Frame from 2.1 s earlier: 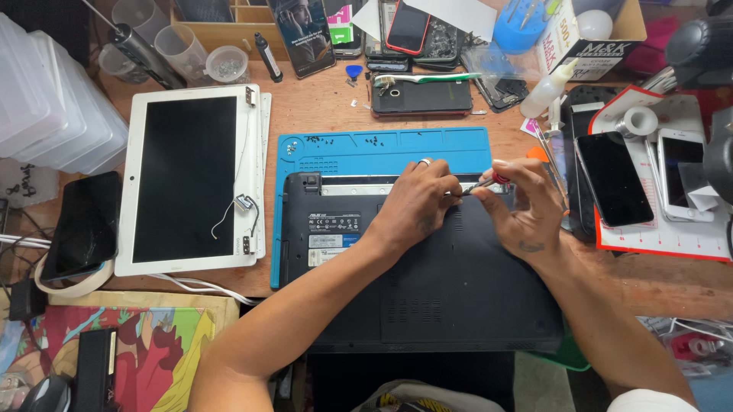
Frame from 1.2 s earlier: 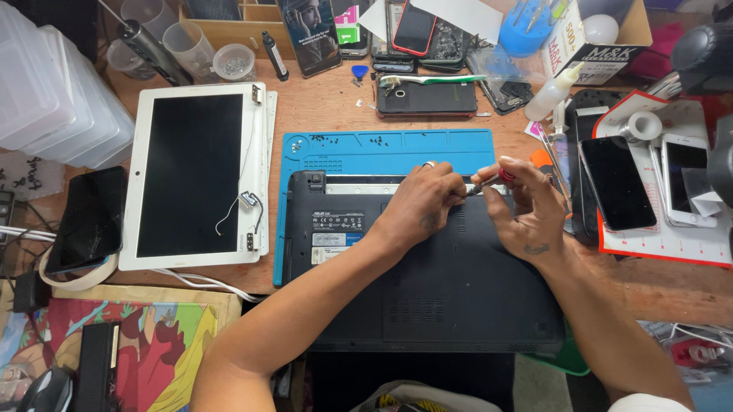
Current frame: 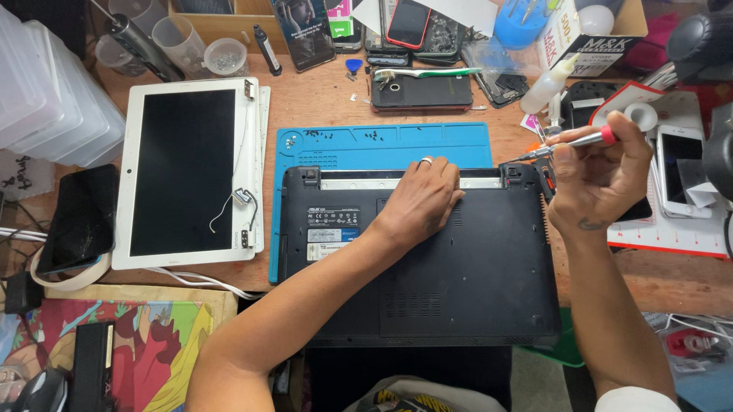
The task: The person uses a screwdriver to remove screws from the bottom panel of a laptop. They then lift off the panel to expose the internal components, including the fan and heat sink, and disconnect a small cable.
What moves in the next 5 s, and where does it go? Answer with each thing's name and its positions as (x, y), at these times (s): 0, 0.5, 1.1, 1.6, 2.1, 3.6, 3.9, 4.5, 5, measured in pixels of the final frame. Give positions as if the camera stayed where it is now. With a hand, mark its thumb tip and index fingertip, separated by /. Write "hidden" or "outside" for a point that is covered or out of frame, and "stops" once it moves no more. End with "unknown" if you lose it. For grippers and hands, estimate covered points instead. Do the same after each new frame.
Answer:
red-capped precision screwdriver: (564, 145) (563, 148) (548, 153) (536, 156) (528, 160) (530, 160) (531, 162) (534, 162) (506, 167)
left hand: (460, 194)/(448, 188) (460, 199)/(457, 193) (461, 194)/(448, 188) (455, 196)/(452, 194) (461, 196)/(449, 188) (457, 179)/(446, 177) (426, 135)/(420, 138) (423, 128)/(426, 126) (399, 161)/(407, 162)
right hand: (561, 149)/(607, 123) (560, 150)/(605, 124) (546, 152)/(584, 128) (533, 157)/(569, 130) (526, 159)/(557, 132) (530, 157)/(559, 132) (529, 158)/(556, 132) (530, 158)/(560, 127) (503, 168)/(529, 128)

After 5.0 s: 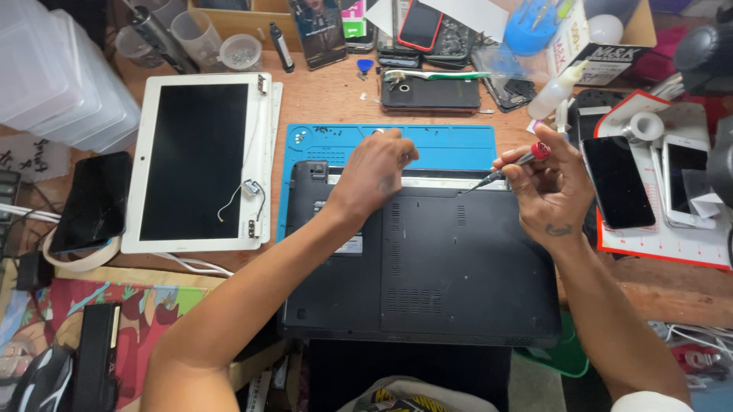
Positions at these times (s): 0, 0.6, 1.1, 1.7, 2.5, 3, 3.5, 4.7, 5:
red-capped precision screwdriver: (511, 167) (399, 191) (391, 188) (381, 185) stops
left hand: (405, 158)/(412, 159) (370, 182)/(377, 181) (369, 183)/(377, 182) (369, 182)/(376, 179) (366, 181)/(376, 180) (366, 182)/(376, 179) (366, 183)/(376, 178) (381, 203)/(376, 197) (383, 203)/(379, 199)
right hand: (507, 168)/(535, 129) (398, 193)/(397, 165) (392, 188)/(391, 162) (374, 202)/(374, 161) (381, 198)/(375, 161) (383, 196)/(384, 162) (383, 196)/(381, 168) (389, 186)/(383, 152) (388, 189)/(384, 157)

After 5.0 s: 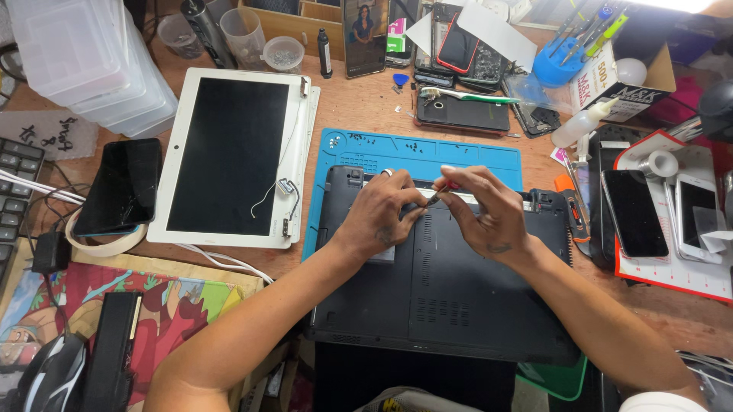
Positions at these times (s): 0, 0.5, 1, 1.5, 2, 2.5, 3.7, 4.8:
red-capped precision screwdriver: (441, 192) (441, 191) (444, 193) (440, 194) (441, 196) (441, 196) (514, 167) (523, 171)
left hand: (424, 213)/(421, 208) (406, 206)/(420, 202) (412, 208)/(422, 204) (424, 213)/(425, 207) (425, 212)/(423, 206) (429, 214)/(419, 206) (429, 214)/(419, 207) (421, 214)/(416, 210)
right hand: (441, 199)/(445, 169) (439, 203)/(447, 169) (440, 201)/(447, 174) (442, 203)/(445, 169) (436, 205)/(442, 175) (435, 211)/(445, 178) (513, 171)/(542, 136) (524, 172)/(549, 140)

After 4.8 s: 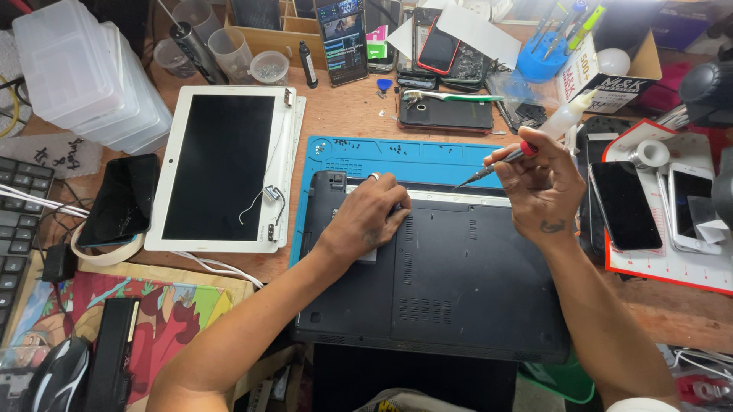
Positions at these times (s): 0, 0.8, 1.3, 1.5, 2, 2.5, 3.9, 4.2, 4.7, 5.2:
red-capped precision screwdriver: (498, 165) (528, 154) (534, 152) (527, 155) (493, 172) (423, 232) (414, 241) (413, 240) (411, 245) (413, 247)
left hand: (406, 213)/(401, 209) (440, 159)/(434, 155) (442, 146)/(443, 147) (437, 144)/(443, 143) (400, 203)/(406, 202) (403, 214)/(404, 207) stops
right hand: (499, 166)/(520, 133) (529, 151)/(558, 118) (532, 154)/(559, 119) (524, 156)/(552, 121) (491, 175)/(509, 138) (425, 240)/(425, 205) (411, 252)/(408, 231) (416, 255)/(404, 227) (412, 259)/(401, 236) (410, 261)/(402, 241)

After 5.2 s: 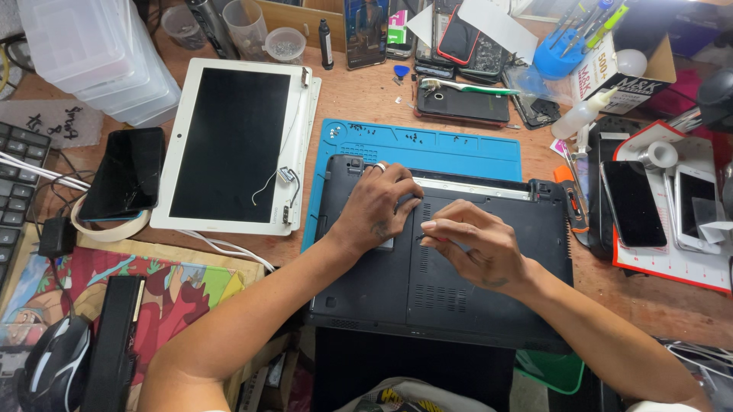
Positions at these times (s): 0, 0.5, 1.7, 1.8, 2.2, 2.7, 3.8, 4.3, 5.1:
left hand: (416, 202)/(416, 197) (416, 202)/(417, 197) (415, 204)/(417, 198) (413, 204)/(417, 197) (407, 256)/(411, 233) (412, 251)/(416, 232) (418, 248)/(417, 233) (419, 246)/(420, 232) (419, 244)/(415, 240)
right hand: (426, 248)/(422, 227) (428, 249)/(423, 230) (432, 239)/(429, 210) (430, 245)/(427, 220) (421, 254)/(417, 227) (429, 232)/(430, 207) (431, 234)/(430, 209) (434, 235)/(433, 208) (430, 239)/(429, 212)

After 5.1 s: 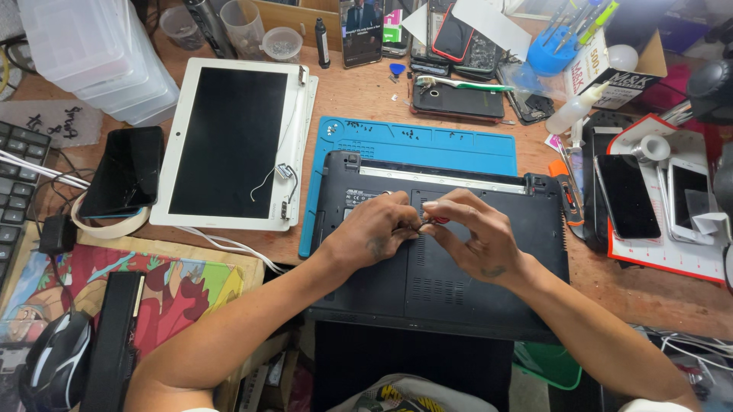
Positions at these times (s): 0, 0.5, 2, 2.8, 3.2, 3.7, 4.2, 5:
red-capped precision screwdriver: (432, 221) (433, 217) (432, 217) (436, 215) (489, 188) (575, 148) (568, 156) (541, 157)
left hand: (416, 237)/(412, 233) (417, 234)/(417, 223) (418, 234)/(411, 227) (420, 234)/(415, 226) (422, 229)/(407, 221) (445, 181)/(431, 184) (455, 131)/(462, 124) (410, 165)/(414, 164)
right hand: (426, 231)/(425, 203) (431, 228)/(428, 196) (432, 229)/(430, 197) (434, 225)/(436, 196) (491, 197)/(515, 163) (582, 144)/(615, 120) (572, 153)/(602, 127) (547, 153)/(573, 126)

